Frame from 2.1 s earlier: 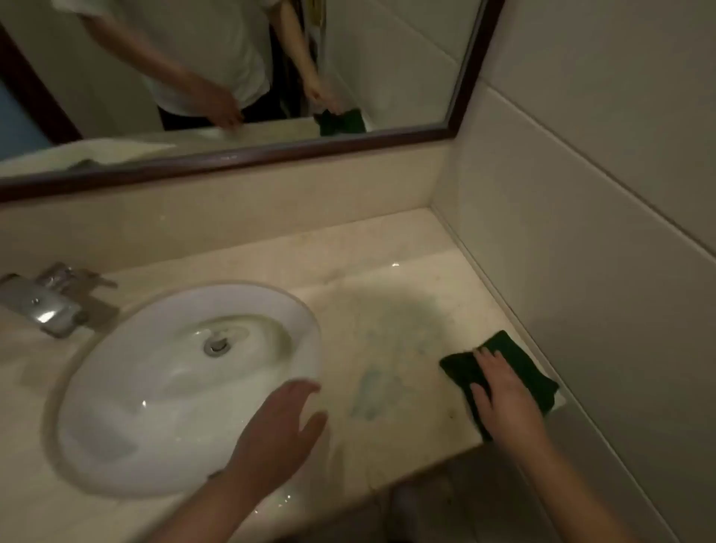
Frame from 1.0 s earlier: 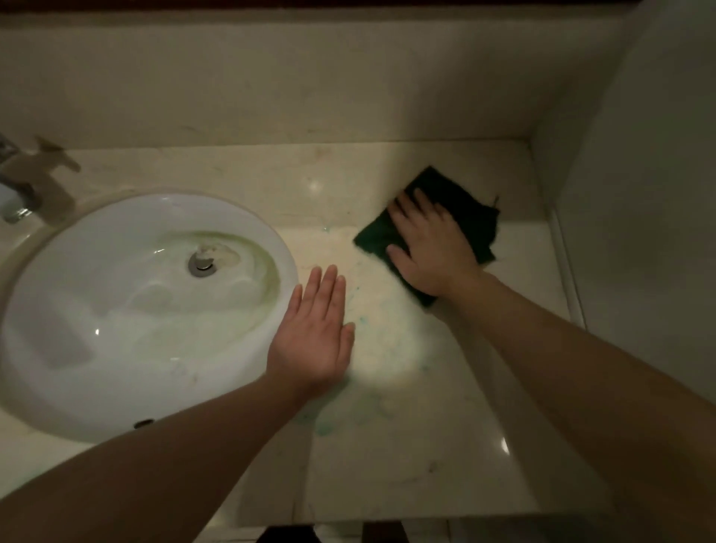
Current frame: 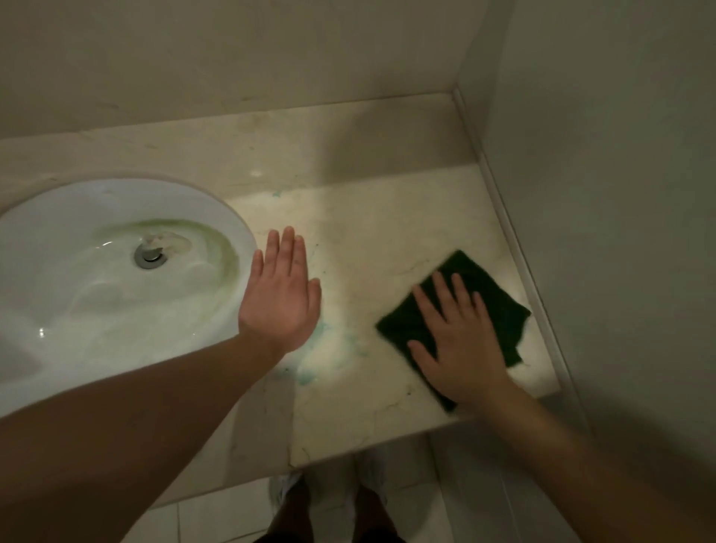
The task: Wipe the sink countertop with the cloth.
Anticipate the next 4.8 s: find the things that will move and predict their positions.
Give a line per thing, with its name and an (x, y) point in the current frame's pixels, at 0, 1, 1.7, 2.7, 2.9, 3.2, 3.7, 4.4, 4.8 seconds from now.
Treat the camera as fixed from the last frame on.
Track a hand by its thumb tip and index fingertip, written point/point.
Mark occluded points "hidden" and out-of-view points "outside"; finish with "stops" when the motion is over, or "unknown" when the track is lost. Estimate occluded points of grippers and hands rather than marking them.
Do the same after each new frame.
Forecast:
dark green cloth: (453, 325) (431, 272) (433, 204) (390, 135) (374, 189) (388, 254) (370, 204) (290, 191) (345, 306)
left hand: (313, 276)/(295, 235) (310, 277)/(294, 237) (312, 277)/(294, 236) (312, 277)/(294, 236) (312, 277)/(294, 237) (326, 263)/(303, 221) (418, 214)/(406, 181) (331, 201)/(319, 165) (388, 320)/(378, 273)
right hand: (411, 338)/(422, 288) (383, 258)/(420, 228) (388, 193)/(423, 166) (345, 128)/(378, 104) (328, 191)/(353, 156) (431, 242)/(448, 202) (428, 211)/(441, 181) (414, 203)/(434, 174) (461, 255)/(484, 220)

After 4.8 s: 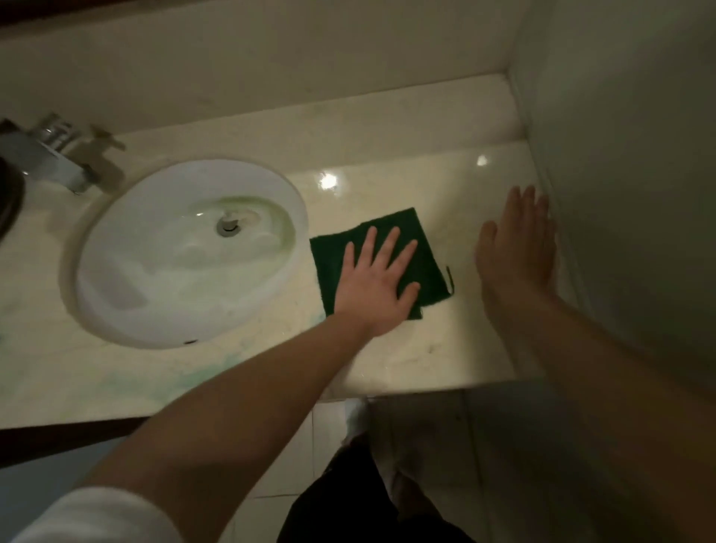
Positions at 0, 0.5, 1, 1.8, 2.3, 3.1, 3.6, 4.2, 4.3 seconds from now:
dark green cloth: (378, 269) (431, 311) (396, 333) (338, 195) (386, 339) (313, 344) (178, 371) (156, 322) (76, 330)
left hand: (416, 281)/(410, 240) (474, 343)/(475, 295) (440, 358)/(434, 306) (373, 201)/(361, 167) (442, 364)/(428, 312) (343, 373)/(346, 321) (200, 386)/(207, 336) (107, 330)/(136, 318) (16, 334)/(50, 333)
right hand: (495, 225)/(523, 192) (501, 302)/(513, 268) (488, 298)/(508, 266) (458, 273)/(487, 240) (457, 275)/(486, 241) (371, 314)/(395, 281) (318, 325)/(356, 293) (279, 337)/(312, 302) (279, 337)/(312, 303)

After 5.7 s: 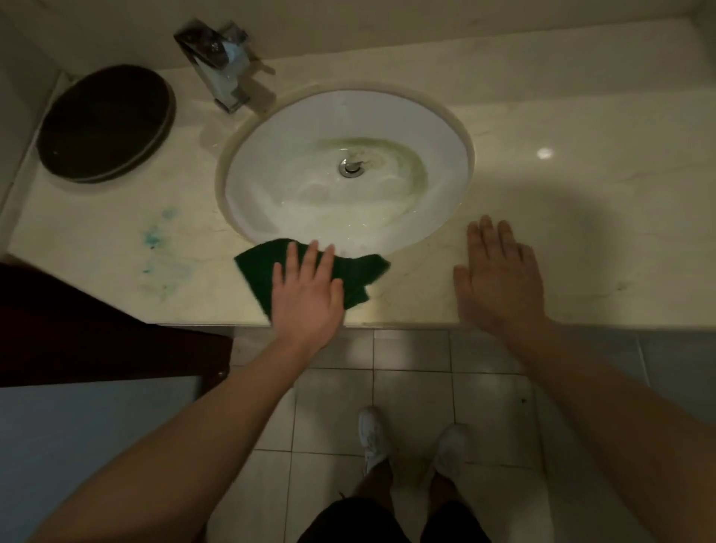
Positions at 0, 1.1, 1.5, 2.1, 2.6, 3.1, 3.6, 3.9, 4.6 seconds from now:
dark green cloth: (309, 277) (441, 247) (484, 276) (407, 257) (151, 173) (165, 207) (153, 255) (189, 243) (250, 276)
left hand: (338, 278)/(327, 245) (467, 266)/(451, 227) (521, 302)/(509, 259) (82, 254)/(71, 230) (109, 228)/(90, 203) (106, 227)/(89, 202) stops
right hand: (463, 266)/(476, 227) (610, 245)/(629, 211) (598, 248)/(608, 219) (366, 259)/(394, 245) (136, 174)/(153, 164) (134, 208)/(157, 174) (126, 280)/(125, 235) (162, 246)/(179, 203) (229, 254)/(267, 228)

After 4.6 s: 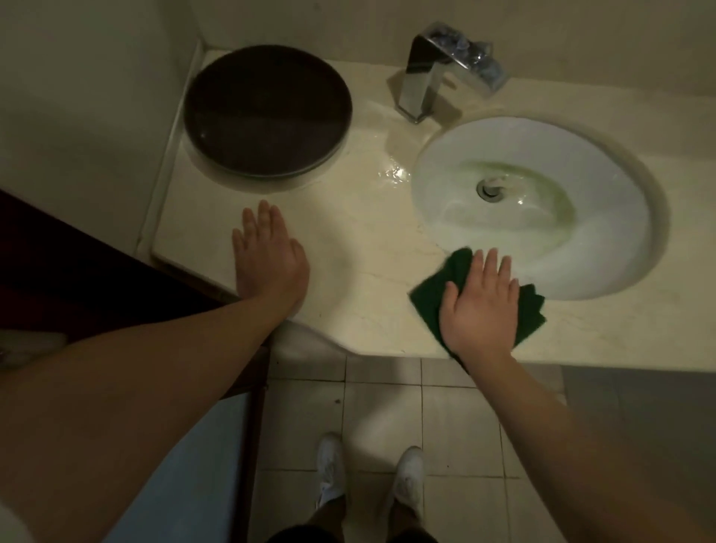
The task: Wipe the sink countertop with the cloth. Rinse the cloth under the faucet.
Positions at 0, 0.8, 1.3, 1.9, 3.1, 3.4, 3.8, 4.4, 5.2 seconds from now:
dark green cloth: (475, 307) (381, 269) (531, 319) (370, 176) (466, 319) (475, 321) (543, 229) (552, 115) (488, 148)
left hand: (289, 240)/(269, 208) (293, 243)/(271, 210) (297, 240)/(268, 210) (289, 236)/(270, 207) (450, 297)/(434, 272) (476, 289)/(474, 298) (565, 197)/(534, 186) (519, 96)/(539, 71) (492, 136)/(479, 129)
right hand: (457, 282)/(490, 256) (354, 266)/(386, 229) (508, 287)/(547, 275) (343, 169)/(365, 141) (484, 304)/(529, 279) (498, 298)/(525, 290) (579, 206)/(544, 220) (590, 116)/(586, 87) (526, 83)/(517, 94)

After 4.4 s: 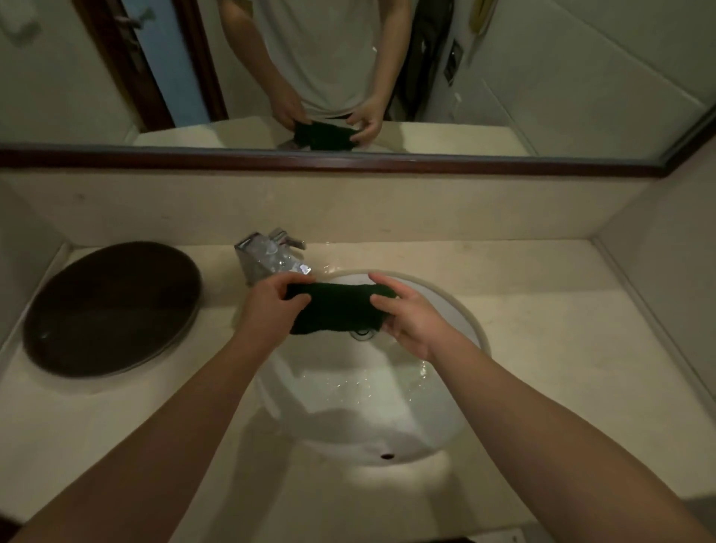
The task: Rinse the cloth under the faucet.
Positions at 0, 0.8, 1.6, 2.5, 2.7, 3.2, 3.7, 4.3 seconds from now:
dark green cloth: (339, 307) (304, 329) (312, 308) (321, 304) (315, 309) (312, 313) (321, 301) (313, 314)
left hand: (307, 296)/(316, 278) (301, 322)/(300, 309) (301, 297)/(307, 295) (293, 287)/(309, 289) (296, 276)/(307, 281) (288, 298)/(293, 293) (302, 290)/(301, 276) (304, 285)/(307, 285)
right hand: (369, 305)/(367, 278) (331, 271)/(333, 274) (311, 236)/(305, 245) (329, 278)/(322, 281) (316, 281)/(307, 295) (312, 291)/(299, 302) (330, 279)/(319, 286) (305, 319)/(310, 296)

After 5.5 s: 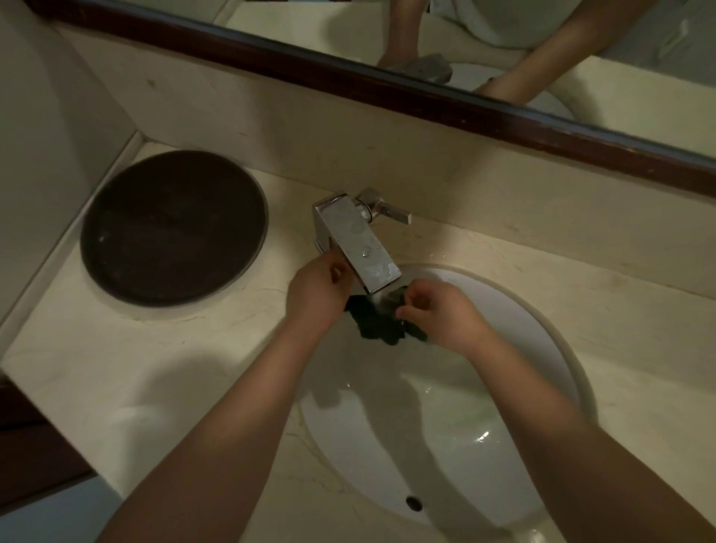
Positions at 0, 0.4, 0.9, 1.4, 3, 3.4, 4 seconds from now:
dark green cloth: (383, 317) (390, 307) (400, 290) (389, 305) (386, 313) (377, 323) (380, 306)
left hand: (351, 271)/(353, 265) (404, 313)/(404, 293) (377, 274)/(385, 266) (390, 282)/(396, 271) (363, 277)/(377, 271) unknown
right hand: (398, 309)/(408, 311) (399, 282)/(403, 286) (428, 285)/(415, 282) (381, 310)/(389, 304) (394, 270)/(370, 283) (385, 288)/(373, 297) (395, 283)/(384, 298)

